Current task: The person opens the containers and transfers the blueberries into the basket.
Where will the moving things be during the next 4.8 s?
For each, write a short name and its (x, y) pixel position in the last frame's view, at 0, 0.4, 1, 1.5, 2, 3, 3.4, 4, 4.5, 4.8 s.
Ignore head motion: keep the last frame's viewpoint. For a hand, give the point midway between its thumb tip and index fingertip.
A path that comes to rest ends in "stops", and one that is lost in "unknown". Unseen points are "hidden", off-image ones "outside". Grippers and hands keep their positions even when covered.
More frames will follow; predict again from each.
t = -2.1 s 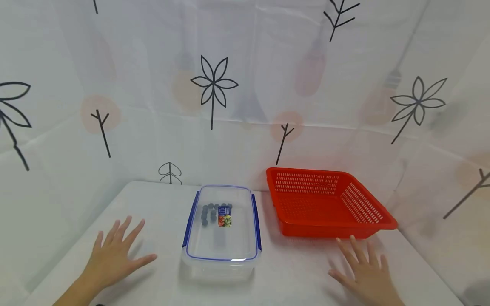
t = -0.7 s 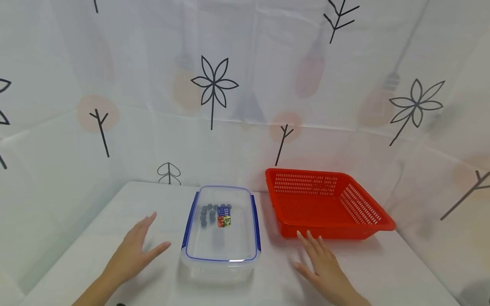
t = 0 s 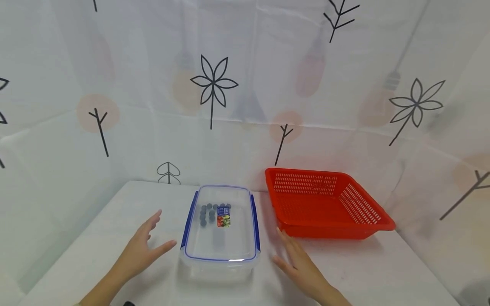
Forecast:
left hand: (175, 226) (182, 225) (188, 223) (192, 223) (193, 225) (193, 225) (192, 225) (190, 233) (188, 224) (195, 228)
right hand: (280, 243) (275, 237) (268, 230) (260, 230) stops

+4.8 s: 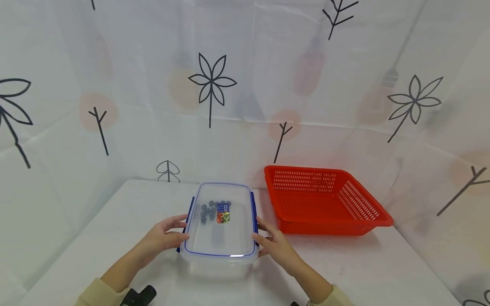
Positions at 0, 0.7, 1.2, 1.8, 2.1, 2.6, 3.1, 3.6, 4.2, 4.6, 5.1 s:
left hand: (195, 226) (196, 228) (196, 228) (195, 227) (195, 228) (195, 230) (197, 237) stops
right hand: (260, 227) (262, 225) (263, 225) (263, 235) (267, 233) (260, 235) (256, 239) stops

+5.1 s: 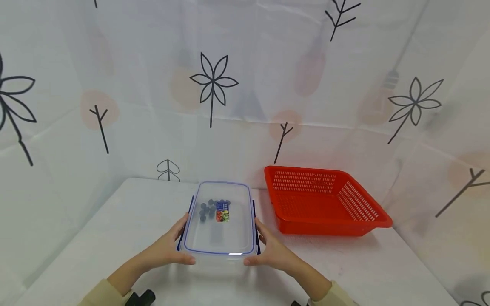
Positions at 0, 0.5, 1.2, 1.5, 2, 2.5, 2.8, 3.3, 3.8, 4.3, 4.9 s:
clear plastic lid with blue rim: (220, 218) (220, 217) (219, 212) (212, 212) (194, 210) (169, 213) (155, 215) (135, 220) (120, 228) (130, 238) (133, 240)
left hand: (198, 235) (200, 235) (196, 230) (187, 230) (164, 230) (135, 236) (118, 239) (95, 243) (79, 251) (92, 261) (97, 262)
right hand: (256, 237) (255, 238) (255, 234) (249, 235) (230, 236) (206, 238) (190, 240) (167, 246) (148, 256) (155, 264) (159, 266)

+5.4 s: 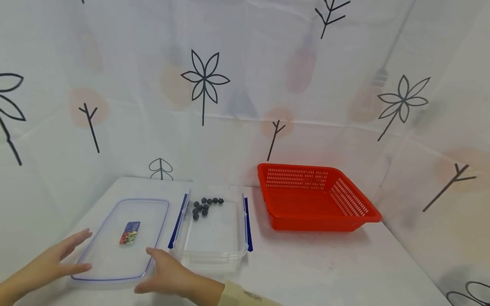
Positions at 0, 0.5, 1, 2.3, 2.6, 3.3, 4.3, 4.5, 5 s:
left hand: (95, 248) (125, 225) (159, 221) (187, 225) stops
right hand: (145, 271) (152, 274) (173, 271) (221, 223) (223, 212) (218, 194) (219, 190) (222, 197) (225, 204)

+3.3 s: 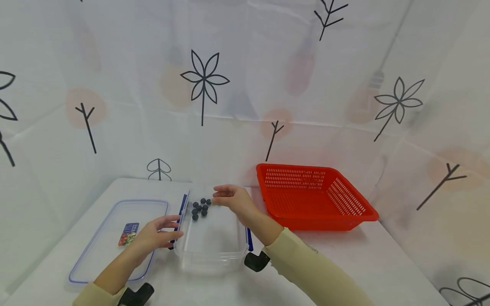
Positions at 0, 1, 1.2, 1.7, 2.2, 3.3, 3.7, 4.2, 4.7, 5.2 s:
blueberry: (220, 201) (220, 201) (220, 201) (219, 200) (214, 203) (197, 195) (216, 199) (252, 196) (279, 184) (296, 175)
right hand: (219, 195) (219, 191) (222, 198) (225, 204) (219, 207) (201, 197) (221, 202) (257, 198) (284, 188) (302, 178)

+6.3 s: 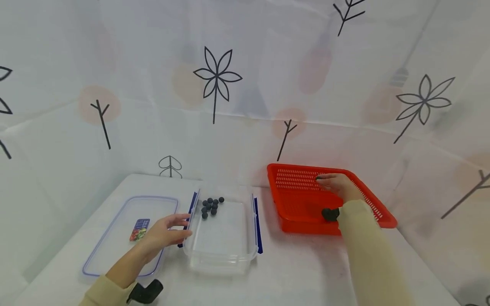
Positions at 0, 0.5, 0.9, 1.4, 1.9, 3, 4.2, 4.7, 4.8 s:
blueberry: (318, 178) (316, 181) (294, 199) stops
right hand: (326, 178) (324, 182) (324, 175) (315, 185) (302, 197) (255, 197) (230, 177) (225, 182) (225, 185)

